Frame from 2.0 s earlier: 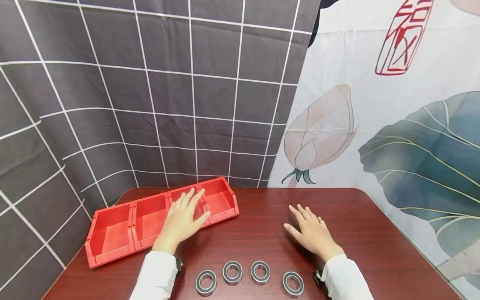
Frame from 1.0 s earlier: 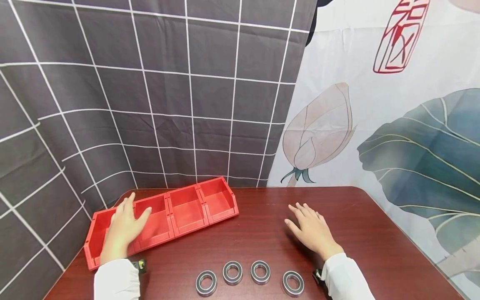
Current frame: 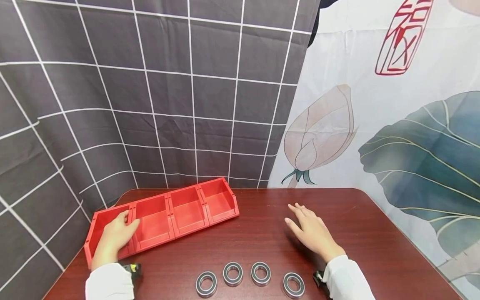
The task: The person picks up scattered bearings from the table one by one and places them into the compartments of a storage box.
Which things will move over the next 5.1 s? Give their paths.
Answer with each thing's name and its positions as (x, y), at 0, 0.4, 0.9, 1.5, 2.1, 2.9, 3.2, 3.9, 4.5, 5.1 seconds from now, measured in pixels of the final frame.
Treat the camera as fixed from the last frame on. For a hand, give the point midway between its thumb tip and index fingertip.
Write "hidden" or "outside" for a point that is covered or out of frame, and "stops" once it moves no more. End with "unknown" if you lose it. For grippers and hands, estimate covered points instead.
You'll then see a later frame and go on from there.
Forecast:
red four-compartment storage box: (169, 218) (174, 217) (180, 216) (192, 214) (199, 213) (216, 212) (220, 212) (231, 210) (241, 208) (246, 207)
left hand: (133, 216) (138, 215) (145, 214) (158, 211) (165, 210) (185, 207) (189, 206) (203, 202) (213, 199) (219, 197)

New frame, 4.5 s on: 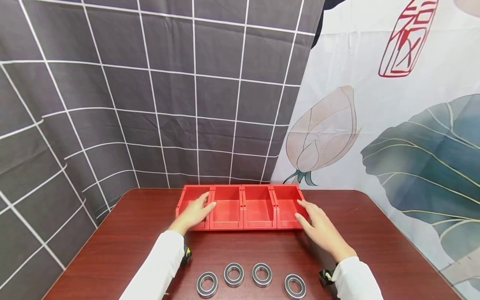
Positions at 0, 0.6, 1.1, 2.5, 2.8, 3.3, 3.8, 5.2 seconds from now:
red four-compartment storage box: (242, 208) (247, 207) (252, 207) stops
steel ball bearing: (295, 287) (295, 287) (295, 287) (295, 287) (295, 287) (294, 285) (295, 285) (292, 277)
left hand: (215, 199) (220, 197) (224, 197) stops
right hand: (300, 211) (299, 211) (296, 217) (286, 279) (286, 287) (288, 292) (289, 295) (289, 283)

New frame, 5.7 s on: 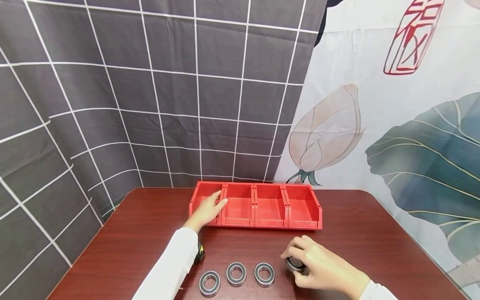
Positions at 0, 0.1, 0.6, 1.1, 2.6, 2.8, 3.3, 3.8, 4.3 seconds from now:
steel ball bearing: (295, 264) (295, 261) (297, 246) (301, 232) (297, 204) stops
right hand: (293, 267) (293, 264) (293, 248) (299, 234) (297, 206) (296, 205) (294, 207) stops

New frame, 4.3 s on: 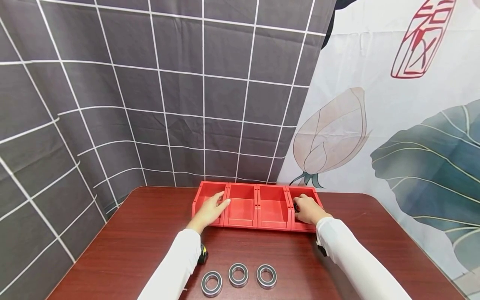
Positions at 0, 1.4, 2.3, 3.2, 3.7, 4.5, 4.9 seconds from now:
right hand: (296, 210) (296, 210) (300, 207) (300, 214) (291, 235) (273, 268) (267, 282)

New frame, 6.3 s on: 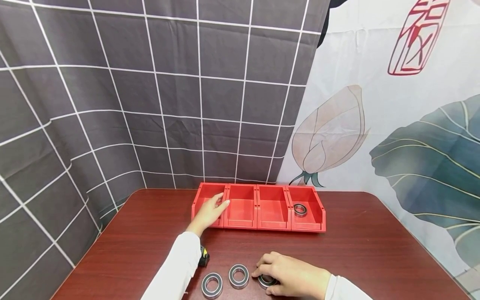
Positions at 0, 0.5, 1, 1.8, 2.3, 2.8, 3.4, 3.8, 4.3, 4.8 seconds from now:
steel ball bearing: (267, 278) (267, 278) (268, 280) (270, 268) (272, 244) (275, 234) (274, 219) (274, 212) (272, 208) (270, 207)
right hand: (261, 287) (264, 286) (262, 288) (266, 273) (268, 250) (271, 239) (270, 222) (269, 215) (268, 210) (268, 210)

